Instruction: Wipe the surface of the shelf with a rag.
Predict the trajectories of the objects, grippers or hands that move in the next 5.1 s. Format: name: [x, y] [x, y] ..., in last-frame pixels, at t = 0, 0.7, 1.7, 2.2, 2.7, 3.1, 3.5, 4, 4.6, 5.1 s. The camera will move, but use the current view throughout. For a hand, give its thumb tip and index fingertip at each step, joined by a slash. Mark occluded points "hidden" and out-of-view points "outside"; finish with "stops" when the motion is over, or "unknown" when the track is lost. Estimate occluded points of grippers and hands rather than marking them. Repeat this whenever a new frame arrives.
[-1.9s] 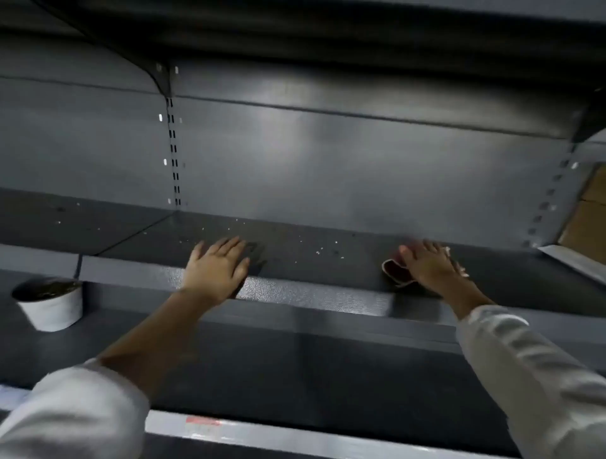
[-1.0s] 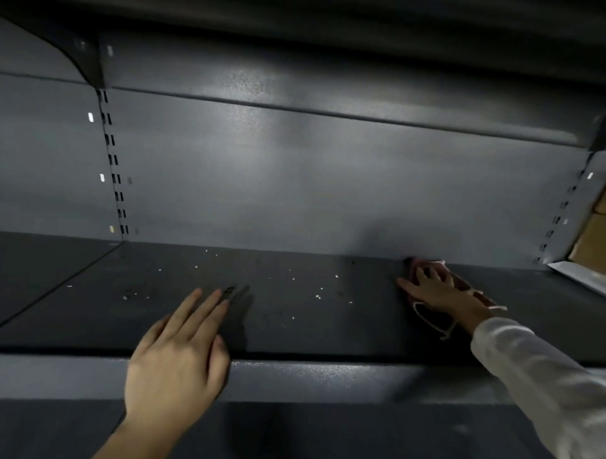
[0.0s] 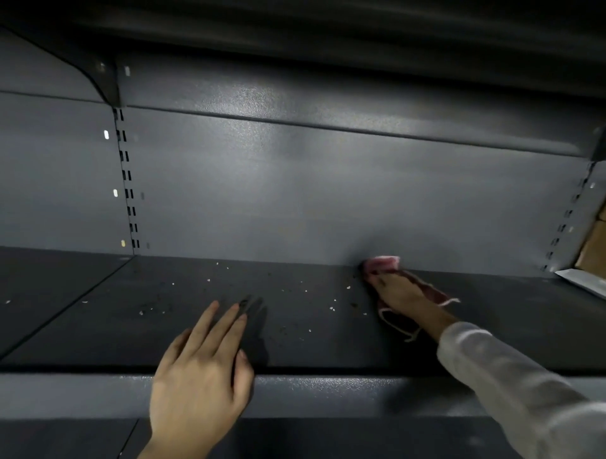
dark pink rag with white trim: [402, 289] [393, 293] [357, 301] [277, 298] [309, 297] [310, 307] [206, 287] [263, 268] [251, 267] [193, 271]
pile of crumbs and dirt: [336, 305] [336, 305] [336, 305] [336, 305] [336, 305] [336, 305] [160, 303] [115, 303] [115, 303] [168, 304]
left hand: [239, 347]/[242, 322] [111, 343]/[114, 325] [50, 329]/[73, 316] [42, 336]/[69, 318] [38, 338]/[61, 331] outside/[28, 324] outside/[25, 328] outside/[24, 334] outside/[26, 325] outside/[20, 331]
right hand: [372, 278]/[370, 281] [412, 266]/[407, 269] [350, 272]/[354, 274] [260, 321]/[261, 295] [299, 271]/[297, 253] [285, 321]/[299, 303] [197, 275]/[207, 261] [248, 276]/[249, 272] [250, 267]/[245, 263] [185, 257]/[187, 255]

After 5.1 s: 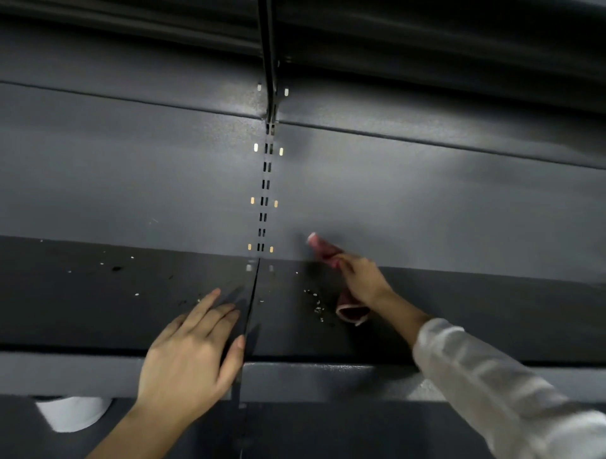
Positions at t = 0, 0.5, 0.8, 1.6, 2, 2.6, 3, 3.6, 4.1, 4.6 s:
dark pink rag with white trim: [341, 274] [331, 290] [304, 276] [322, 263] [355, 272] [243, 274] [291, 259] [239, 264] [324, 267] [168, 276]
pile of crumbs and dirt: [316, 304] [289, 302] [278, 301] [269, 299] [269, 299] [269, 299] [269, 299] [269, 299] [269, 299] [214, 301]
left hand: [242, 320]/[237, 327] [198, 319]/[200, 322] [196, 321]/[198, 323] [204, 321]/[204, 324] [147, 321]/[153, 321] [91, 321]/[120, 321] [106, 337]/[120, 324] [106, 333]/[121, 322] [96, 322]/[121, 322] [103, 332]/[111, 329]
right hand: [338, 261]/[328, 260] [323, 296]/[320, 275] [305, 267]/[305, 267] [312, 271]/[303, 270] [349, 265]/[344, 259] [234, 272]/[240, 260] [290, 242]/[289, 245] [232, 265]/[228, 268] [322, 267]/[320, 263] [161, 273]/[163, 277]

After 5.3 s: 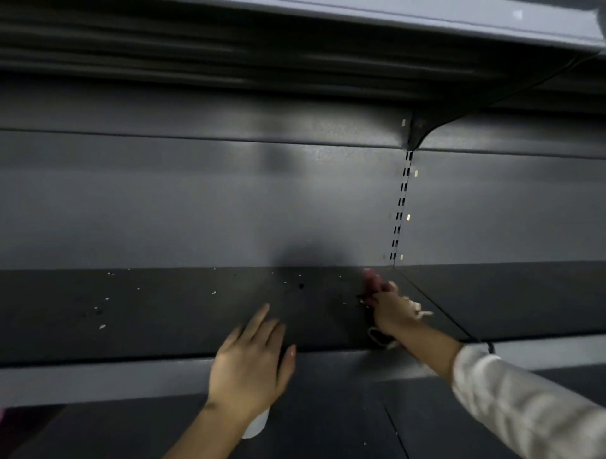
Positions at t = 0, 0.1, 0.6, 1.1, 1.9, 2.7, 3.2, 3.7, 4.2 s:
dark pink rag with white trim: [381, 295] [346, 294] [408, 280] [301, 279] [319, 289] [329, 284] [334, 270] [227, 282] [292, 299]
pile of crumbs and dirt: [315, 304] [312, 303] [289, 294] [284, 291] [270, 291] [236, 293] [236, 293] [208, 297] [195, 300]
left hand: [291, 332]/[279, 341] [289, 339]/[276, 342] [236, 324]/[234, 330] [235, 339]/[234, 333] [191, 356]/[193, 348] [168, 349]/[177, 347] [149, 345]/[158, 346] [156, 357]/[161, 345] [144, 351]/[155, 350]
right hand: [379, 301]/[375, 284] [343, 300]/[339, 287] [399, 273]/[405, 273] [301, 271]/[293, 272] [312, 294]/[311, 292] [323, 290]/[322, 288] [328, 263]/[326, 259] [225, 281]/[219, 283] [282, 295]/[277, 296]

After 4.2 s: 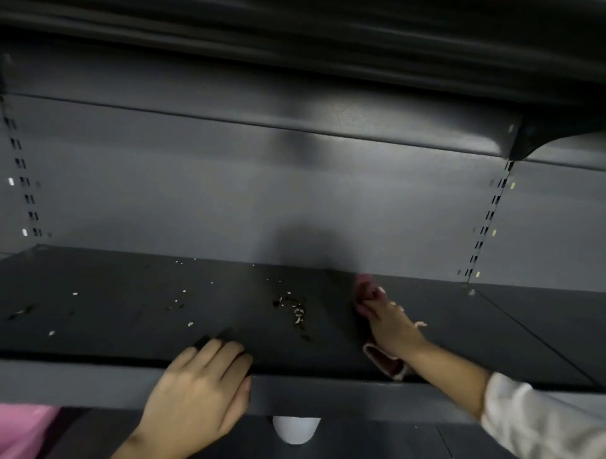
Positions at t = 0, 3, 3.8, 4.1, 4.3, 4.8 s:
dark pink rag with white trim: [374, 312] [202, 278] [228, 305] [143, 299] [188, 291] [140, 297]
pile of crumbs and dirt: [294, 309] [199, 310] [184, 307] [95, 299] [52, 307] [46, 299]
left hand: [253, 364]/[247, 358] [108, 357]/[126, 352] [15, 364]/[21, 353] [9, 366]/[7, 372] outside outside
right hand: [365, 307]/[354, 306] [212, 277]/[195, 267] [218, 319]/[226, 296] [146, 305]/[150, 284] [189, 288]/[193, 269] [124, 313]/[145, 290]

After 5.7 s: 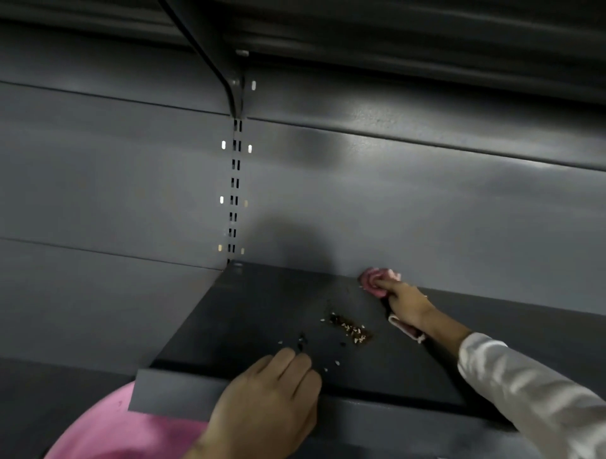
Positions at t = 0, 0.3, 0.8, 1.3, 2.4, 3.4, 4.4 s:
dark pink rag with white trim: [386, 293] [361, 302] [466, 297] [345, 309] [345, 318] [344, 283] [373, 323]
pile of crumbs and dirt: [351, 329] [352, 330] [351, 326] [350, 332] [226, 336] stops
left hand: [310, 386]/[304, 390] [308, 389]/[302, 387] [296, 379]/[291, 398] [309, 371]/[292, 389] [220, 374]/[210, 383] [216, 366]/[208, 381] [196, 358]/[180, 375]
right hand: [391, 293]/[369, 279] [379, 296]/[354, 283] [458, 296]/[442, 291] [370, 306]/[340, 297] [363, 320]/[341, 287] [362, 285]/[343, 272] [393, 330]/[361, 308]

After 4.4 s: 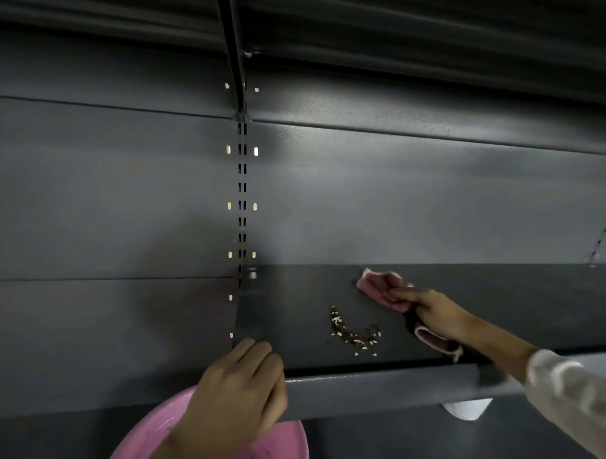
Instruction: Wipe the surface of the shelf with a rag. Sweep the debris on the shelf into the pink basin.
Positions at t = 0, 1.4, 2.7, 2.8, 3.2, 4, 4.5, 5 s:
dark pink rag with white trim: [398, 301] [399, 303] [343, 305] [354, 283] [310, 319] [365, 313] [381, 305] [295, 312]
pink plastic basin: [204, 435] [204, 435] [204, 435] [204, 435] [204, 435] [204, 435] outside outside
pile of crumbs and dirt: [353, 336] [353, 336] [321, 353] [318, 352] [319, 352] [326, 341] [326, 341] [304, 345]
left hand: [272, 363]/[259, 383] [268, 362]/[262, 383] [269, 363]/[264, 381] [268, 367]/[265, 380] [272, 372]/[273, 382] outside/[84, 458] outside/[130, 458] [129, 427]/[131, 418]
right hand: [418, 304]/[384, 290] [418, 311]/[389, 292] [375, 302]/[340, 293] [367, 284]/[340, 276] [339, 310]/[305, 311] [390, 322]/[359, 309] [370, 311]/[364, 285] [300, 323]/[289, 311]

